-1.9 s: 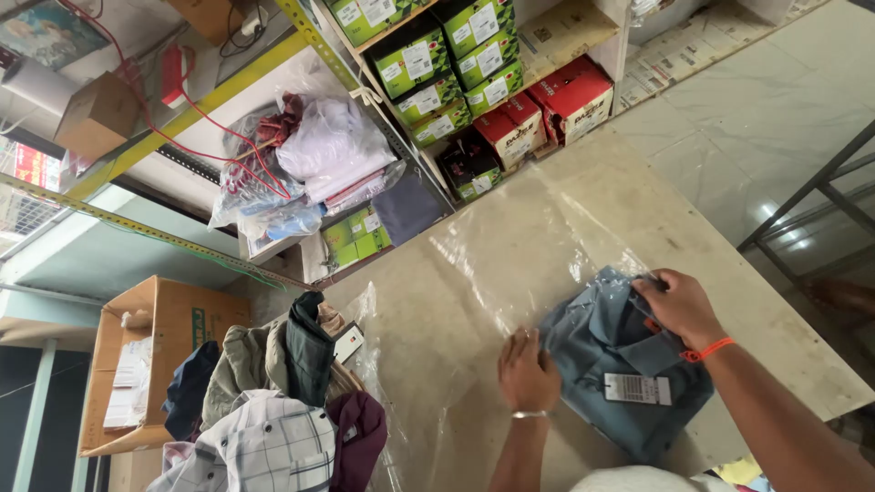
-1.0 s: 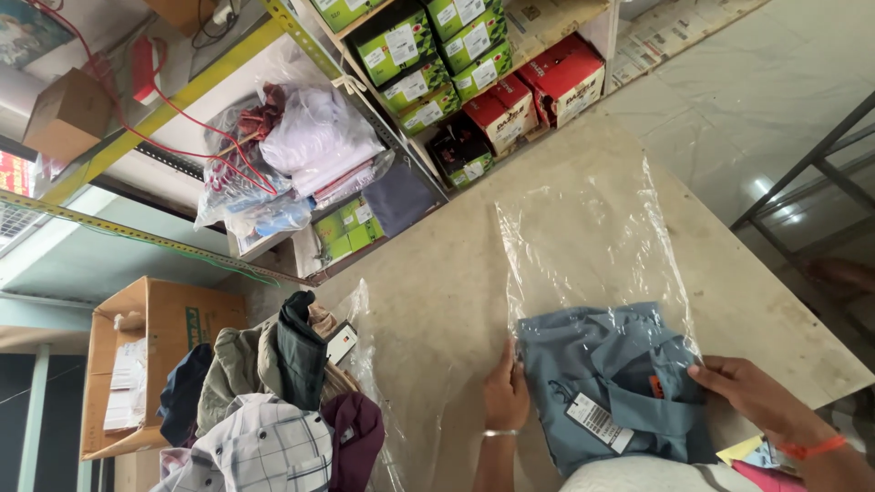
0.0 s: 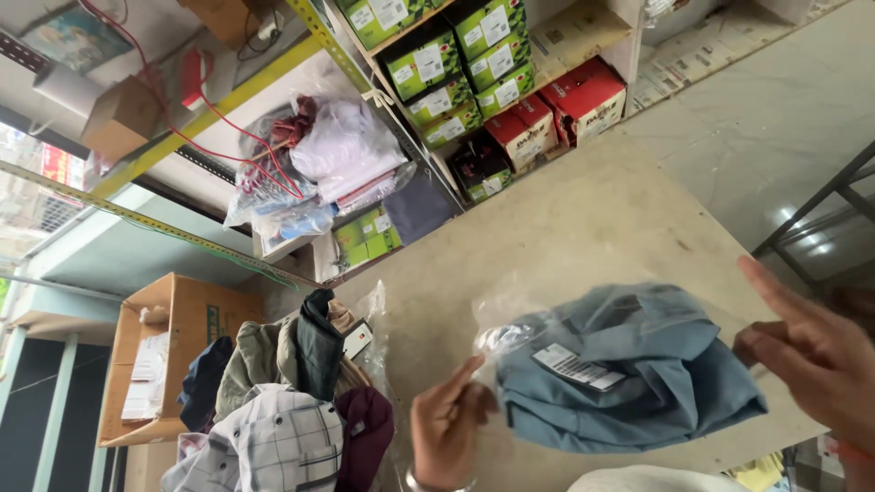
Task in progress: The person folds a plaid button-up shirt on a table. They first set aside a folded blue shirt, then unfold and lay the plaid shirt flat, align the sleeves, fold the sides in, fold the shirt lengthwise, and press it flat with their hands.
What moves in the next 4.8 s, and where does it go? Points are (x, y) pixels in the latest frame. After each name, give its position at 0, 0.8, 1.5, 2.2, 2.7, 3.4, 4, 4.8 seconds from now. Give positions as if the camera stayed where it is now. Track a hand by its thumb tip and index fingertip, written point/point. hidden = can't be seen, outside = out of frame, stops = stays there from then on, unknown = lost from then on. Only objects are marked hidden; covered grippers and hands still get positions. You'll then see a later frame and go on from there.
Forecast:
folded blue shirt: (629, 369) (609, 353) (596, 343) stops
clear plastic bag: (608, 355) (631, 342) (646, 332) stops
right hand: (753, 333)/(754, 270) (749, 212)/(755, 177) (607, 353)/(617, 311) (600, 320)/(595, 279) (603, 317)/(595, 276) (600, 335)/(594, 291) (647, 385)/(668, 329) (705, 333)/(749, 282)

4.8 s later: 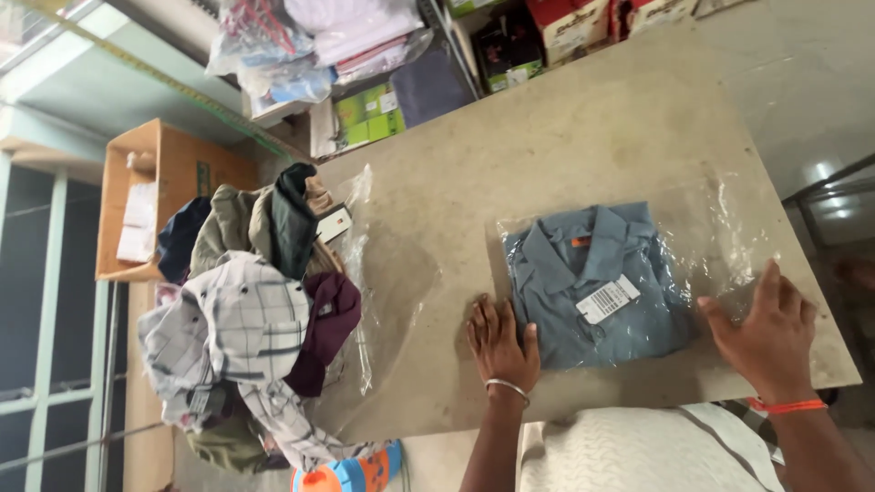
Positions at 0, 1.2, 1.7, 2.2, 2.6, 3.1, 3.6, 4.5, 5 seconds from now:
folded blue shirt: (596, 287) (572, 284) (571, 294) (580, 307) (576, 309) (588, 294) (619, 301) (780, 372) (819, 407)
clear plastic bag: (636, 277) (603, 273) (603, 295) (610, 306) (612, 310) (626, 289) (664, 300) (798, 359) (833, 393)
left hand: (531, 327)/(503, 301) (494, 329)/(493, 305) (503, 335)/(499, 324) (508, 331)/(493, 319) (497, 346)/(485, 315) (523, 375)/(491, 324) (548, 364)/(542, 317) (580, 365)/(588, 353) (577, 362)/(584, 349)
right hand: (704, 304)/(775, 260) (681, 306)/(681, 261) (699, 323)/(704, 312) (696, 320)/(697, 308) (716, 322)/(710, 305) (751, 329)/(829, 298) (679, 410)/(661, 429) (739, 460)/(737, 438) (769, 470)/(760, 469)

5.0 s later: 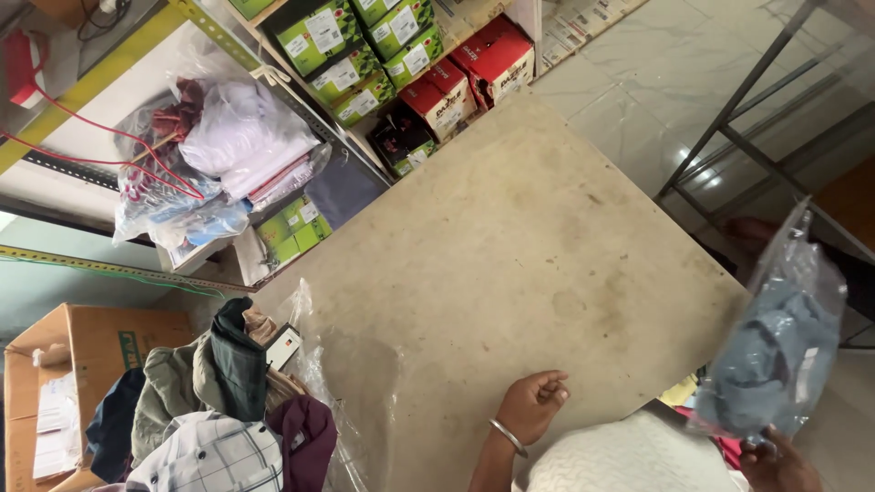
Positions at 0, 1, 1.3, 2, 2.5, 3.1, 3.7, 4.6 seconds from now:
white plaid button-up shirt: (212, 456) (212, 456) (212, 456) (212, 456) (212, 456) (212, 456) (212, 456) (351, 337)
left hand: (564, 395)/(565, 379) (565, 395)/(567, 381) (571, 422)/(575, 405) outside/(527, 479) outside/(515, 477) outside (205, 490)/outside (493, 469)/(457, 418)
right hand: (765, 423)/(759, 425) (702, 416)/(687, 406) (640, 405)/(633, 396) (614, 440)/(601, 418) (661, 404)/(641, 392) (630, 396)/(618, 383) (632, 361)/(631, 348) (617, 384)/(608, 369)

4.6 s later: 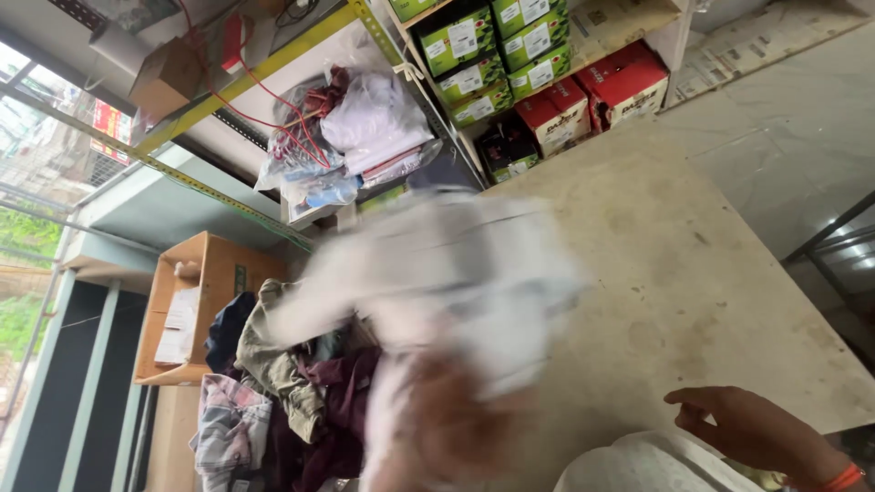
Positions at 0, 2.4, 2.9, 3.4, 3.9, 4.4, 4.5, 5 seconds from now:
white plaid button-up shirt: (444, 294) (650, 380) (644, 384) (648, 379) (627, 379) (588, 379) stops
left hand: (544, 437)/(522, 381) (517, 373)/(500, 353) (502, 404)/(482, 407) (505, 373)/(472, 345) (539, 365)/(511, 355) (445, 348)/(446, 335) (426, 345)/(428, 332) (445, 363)/(448, 349)

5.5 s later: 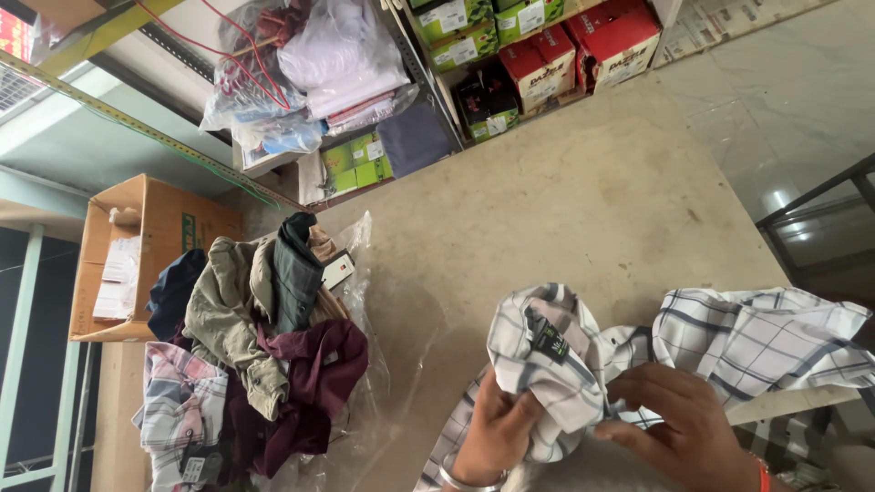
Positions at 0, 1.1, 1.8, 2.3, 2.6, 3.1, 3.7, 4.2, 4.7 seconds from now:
white plaid button-up shirt: (615, 358) (631, 362) (632, 360) stops
left hand: (534, 391)/(535, 357) (554, 439)/(561, 386) (564, 452)/(567, 393) (556, 428)/(550, 381) (556, 404)/(553, 354) (578, 426)/(571, 368) (559, 413)/(560, 371) (563, 394)/(568, 372) (554, 394)/(557, 364)
right hand: (601, 441)/(609, 393) (637, 395)/(645, 378) (642, 389)/(656, 381) (644, 401)/(657, 393) (646, 415)/(654, 400) (646, 415)/(637, 397) (657, 411)/(662, 402) (660, 423)/(661, 413) (663, 417)/(660, 409)

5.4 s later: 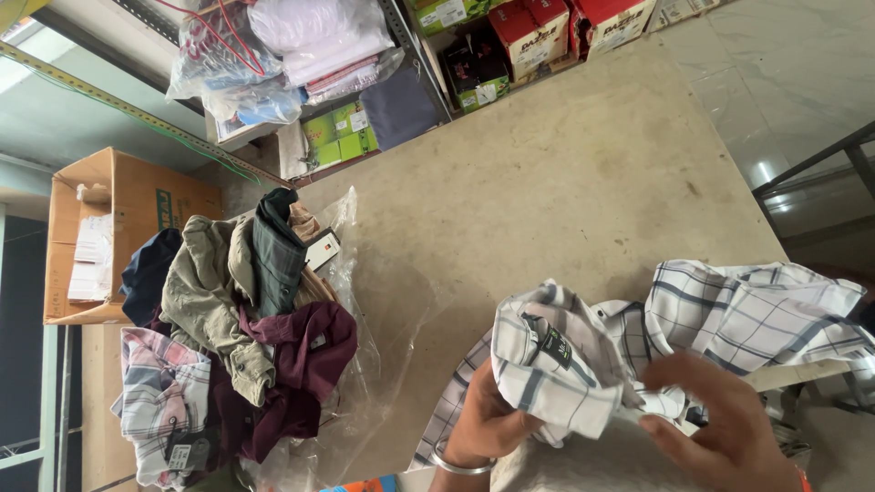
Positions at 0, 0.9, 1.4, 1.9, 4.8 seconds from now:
white plaid button-up shirt: (623, 342) (626, 356) (607, 337) (484, 215) (586, 250)
left hand: (547, 412)/(545, 362) (536, 343)/(533, 301) (514, 250)/(512, 207) outside (353, 164)/(348, 176)
right hand: (640, 422)/(640, 407) (644, 438)/(632, 422) (650, 357)/(676, 299) (483, 319)/(467, 289) (798, 133)/outside

